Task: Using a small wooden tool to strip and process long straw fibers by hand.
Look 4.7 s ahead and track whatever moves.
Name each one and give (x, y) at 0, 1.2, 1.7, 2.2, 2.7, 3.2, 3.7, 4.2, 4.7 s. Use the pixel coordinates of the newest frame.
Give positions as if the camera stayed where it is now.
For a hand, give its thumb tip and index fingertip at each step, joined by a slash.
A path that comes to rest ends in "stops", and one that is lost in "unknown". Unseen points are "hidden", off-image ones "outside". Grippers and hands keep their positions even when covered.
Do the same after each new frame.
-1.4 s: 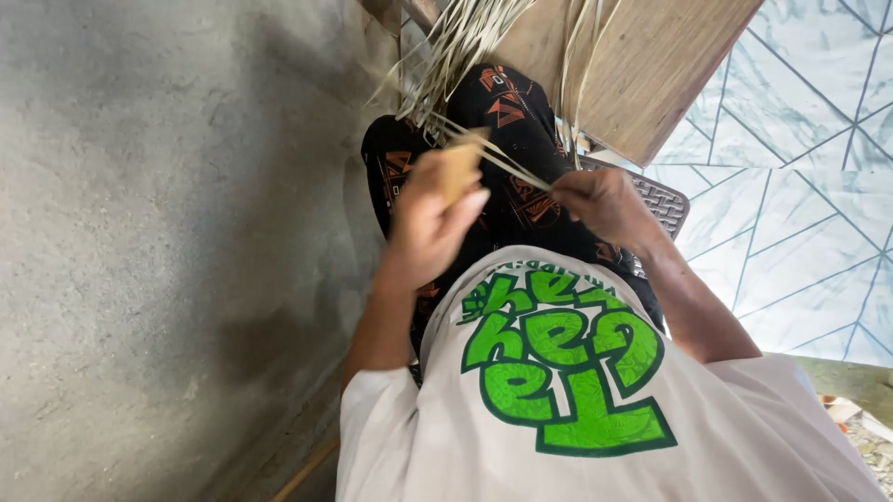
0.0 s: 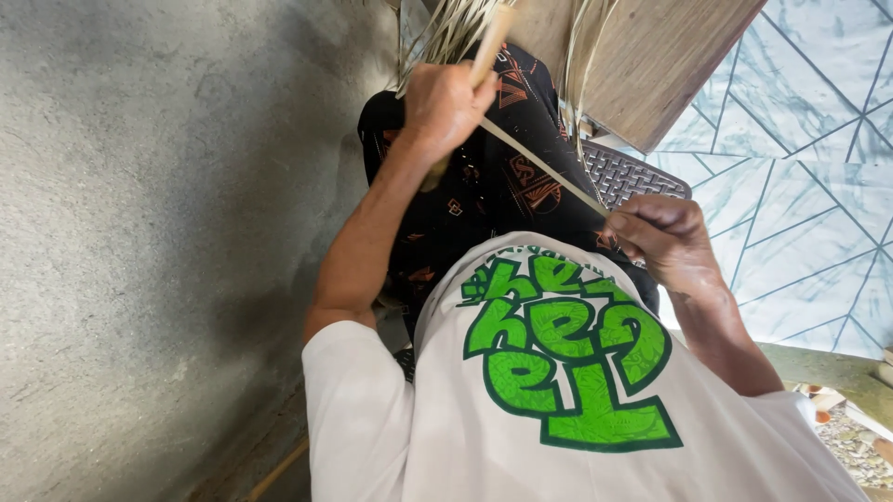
flat wooden scraping tool: (467, 95) (487, 84) (569, 187) (585, 174) (474, 81) (609, 192) (538, 117) (545, 120) (568, 166)
long pale straw strip: (523, 151) (546, 140) (501, 138) (496, 145) (527, 145) (521, 151) (572, 167) (557, 149) (503, 140)
left hand: (493, 76)/(481, 95) (515, 67)/(503, 60) (597, 179)/(576, 186) (606, 164)/(581, 177) (505, 65)/(490, 88) (642, 201)/(606, 208) (573, 95)/(552, 121) (575, 97)/(553, 120) (611, 153)/(576, 162)
right hand: (609, 221)/(605, 236) (616, 204)/(603, 221) (575, 204)/(578, 220) (580, 213)/(585, 234) (622, 235)/(620, 244) (605, 212)/(598, 221) (653, 275)/(651, 270) (664, 199)/(661, 137) (570, 188)/(566, 207)

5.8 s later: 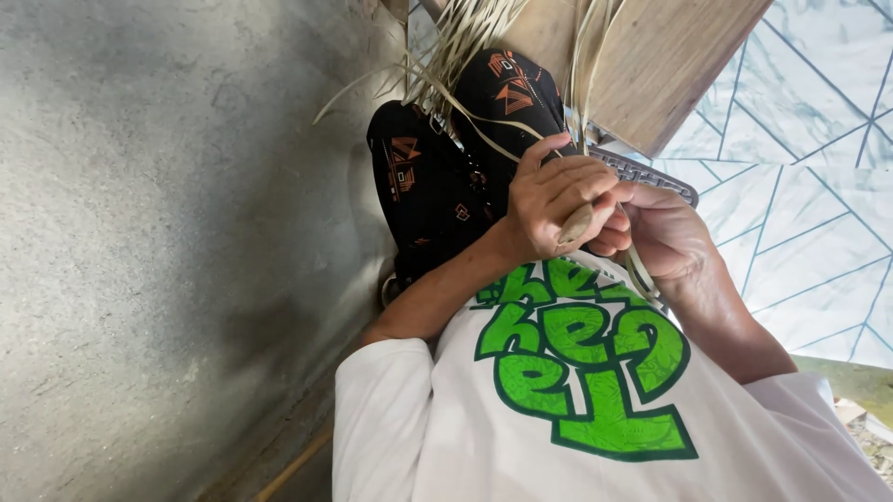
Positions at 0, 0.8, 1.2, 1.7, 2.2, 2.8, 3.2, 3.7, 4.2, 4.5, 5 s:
flat wooden scraping tool: (575, 223) (427, 86) (570, 147) (581, 144) (499, 95) (575, 153) (481, 93) (542, 167) (487, 146) (398, 68) (581, 180)
long pale straw strip: (527, 151) (551, 115) (496, 125) (498, 136) (517, 141) (495, 139) (508, 156) (572, 175) (550, 158) (510, 150) (504, 151)
left hand: (612, 191)/(611, 183) (445, 62)/(455, 57) (585, 165)/(570, 167) (600, 152)/(584, 158) (516, 94)/(505, 119) (599, 152)/(572, 160) (498, 99)/(478, 114) (570, 162)/(565, 153) (513, 103)/(522, 129) (422, 57)/(425, 80) (602, 183)/(584, 178)
right hand: (604, 195)/(618, 210) (602, 188)/(600, 215) (574, 202)/(584, 221) (590, 214)/(593, 242) (664, 209)/(682, 173) (560, 185)/(566, 208) (581, 213)/(579, 236) (588, 189)/(590, 196) (585, 193)/(584, 209) (586, 213)/(582, 230) (570, 203)/(572, 221)

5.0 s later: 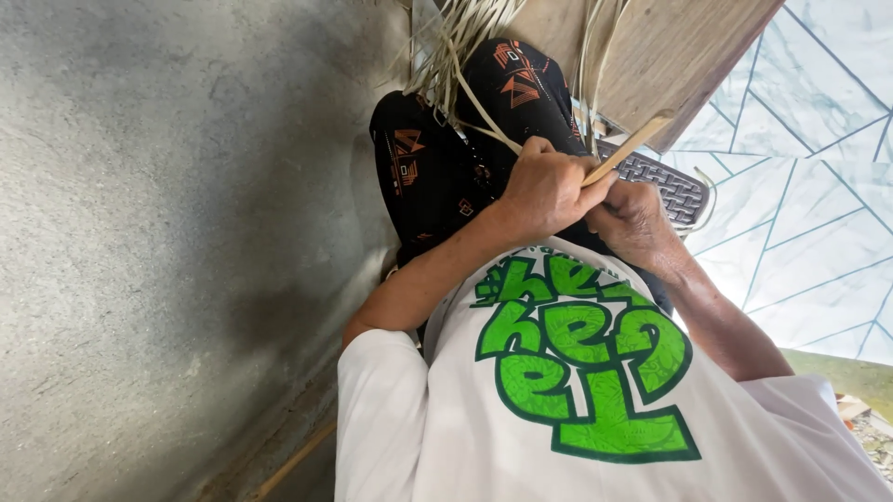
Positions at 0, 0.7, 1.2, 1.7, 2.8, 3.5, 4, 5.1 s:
flat wooden scraping tool: (593, 177) (516, 109) (531, 148) (452, 62) (529, 114) (554, 115) (429, 30) (428, 76)
long pale straw strip: (513, 146) (571, 147) (574, 162) (532, 153) (544, 165) (560, 174) (558, 171) (530, 156)
left hand: (615, 182)/(596, 176) (540, 117)/(532, 119) (556, 114)/(554, 144) (478, 65)/(468, 112) (549, 121)/(529, 136) (567, 122)/(553, 129) (417, 31)/(446, 26) (457, 48)/(450, 57)
right hand: (581, 201)/(582, 220) (617, 187)/(608, 204) (599, 188)/(597, 208) (600, 212)/(600, 233) (645, 197)/(651, 166) (569, 188)/(570, 217) (605, 213)/(607, 244) (569, 208)/(566, 235)

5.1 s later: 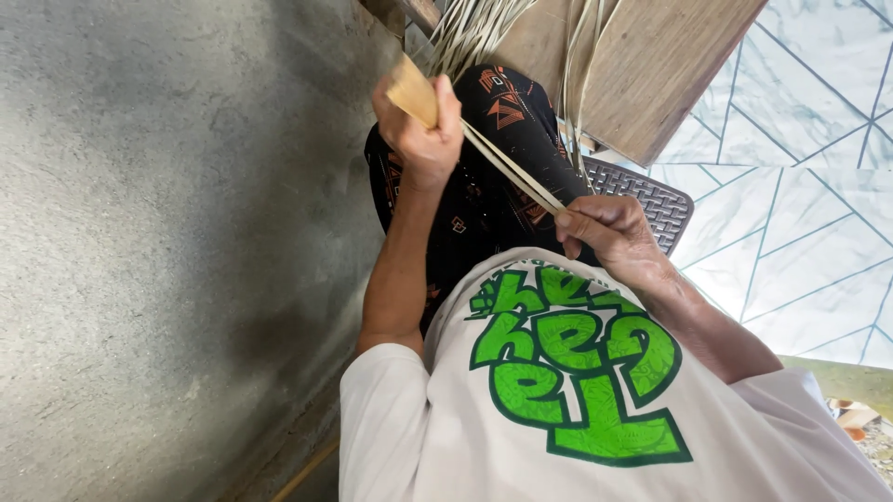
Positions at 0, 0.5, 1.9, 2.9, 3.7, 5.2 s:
flat wooden scraping tool: (414, 98) (560, 180) (466, 118) (272, 123) (333, 118) (461, 142)
long pale straw strip: (513, 170) (555, 210) (535, 182) (483, 111) (466, 137) (584, 116)
left hand: (440, 71)/(435, 80) (583, 187)/(544, 211) (487, 103)/(475, 99) (289, 103)/(299, 81) (359, 92)/(363, 98) (473, 157)/(466, 137)
right hand: (553, 218)/(552, 244) (560, 222)/(562, 243) (560, 208)/(556, 230) (624, 180)/(615, 189) (573, 191)/(563, 193) (592, 196)/(591, 197)

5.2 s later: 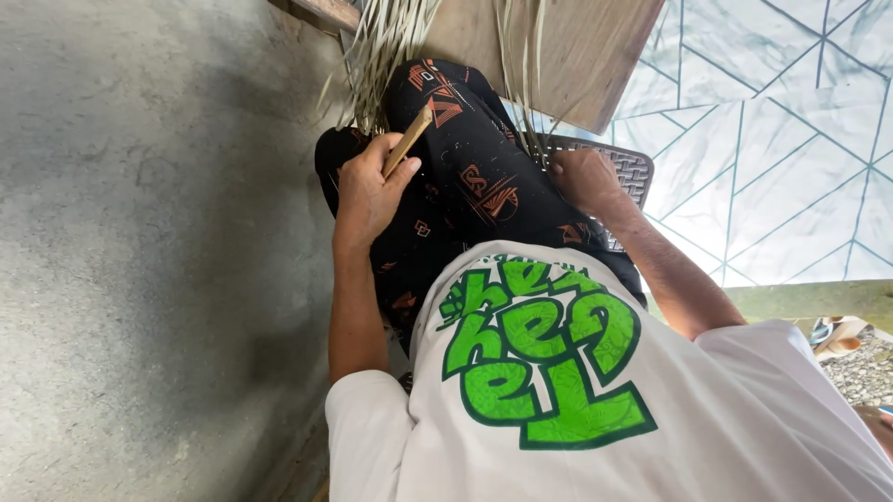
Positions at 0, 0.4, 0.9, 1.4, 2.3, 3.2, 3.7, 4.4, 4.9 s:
flat wooden scraping tool: (402, 148) (335, 165) (295, 144) (300, 100) (429, 189) (326, 207) (461, 150) (480, 148) (428, 126)
long pale straw strip: hidden hidden hidden hidden (462, 118) (340, 145) (349, 166) (365, 166) (352, 161)
left hand: (417, 161)/(406, 141) (357, 174)/(343, 160) (317, 153)/(311, 148) (318, 122)/(306, 118) (468, 187)/(453, 183) (374, 213)/(377, 211) (489, 143)/(473, 166) (499, 144)/(483, 154) (442, 121)/(432, 136)
right hand: (554, 171)/(553, 171) (544, 188)/(541, 189) (537, 191)/(533, 199) (556, 177)/(553, 175) (473, 177)/(467, 174) (517, 178)/(511, 185) (500, 191)/(496, 197) (515, 205)/(517, 223) (554, 213)/(554, 230)

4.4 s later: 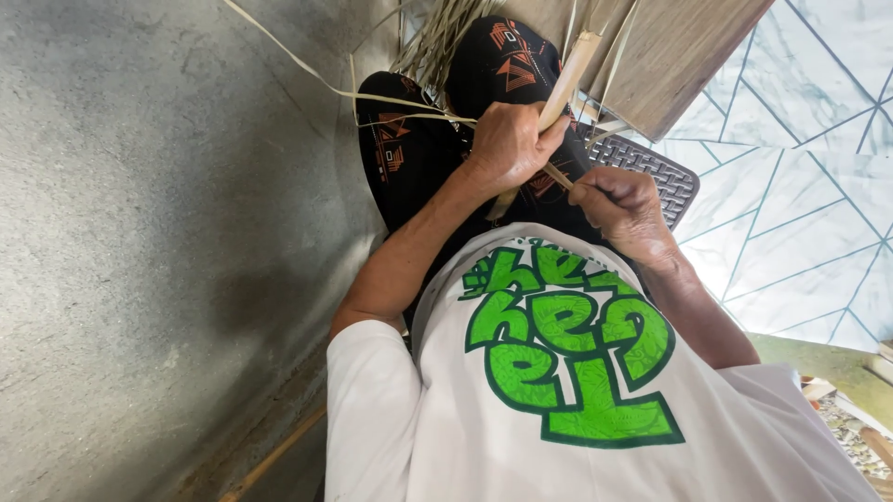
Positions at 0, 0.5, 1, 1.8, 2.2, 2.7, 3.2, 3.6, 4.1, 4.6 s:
flat wooden scraping tool: (546, 123) (493, 90) (432, 46) (393, 68) (525, 114) (552, 112) (425, 29) (573, 201) (390, 47) (511, 162)
long pale straw strip: (426, 112) (413, 104) (486, 121) (480, 121) (418, 122) (428, 130) (475, 107) (428, 144) (484, 120) (401, 132)
left hand: (568, 122)/(544, 131) (509, 87)/(492, 101) (464, 67)/(463, 77) (423, 42)/(427, 53) (547, 121)/(523, 133) (565, 113)/(544, 133) (445, 20)/(428, 61) (594, 174)/(596, 164) (427, 30)/(422, 49) (540, 169)/(538, 158)
right hand: (572, 187)/(570, 206) (614, 203)/(609, 221) (609, 179)/(602, 192) (577, 206)/(571, 219) (568, 190)/(567, 205) (560, 186)/(560, 205) (614, 202)/(607, 221) (590, 164)/(582, 180) (582, 204)/(577, 216) (571, 177)/(567, 192)

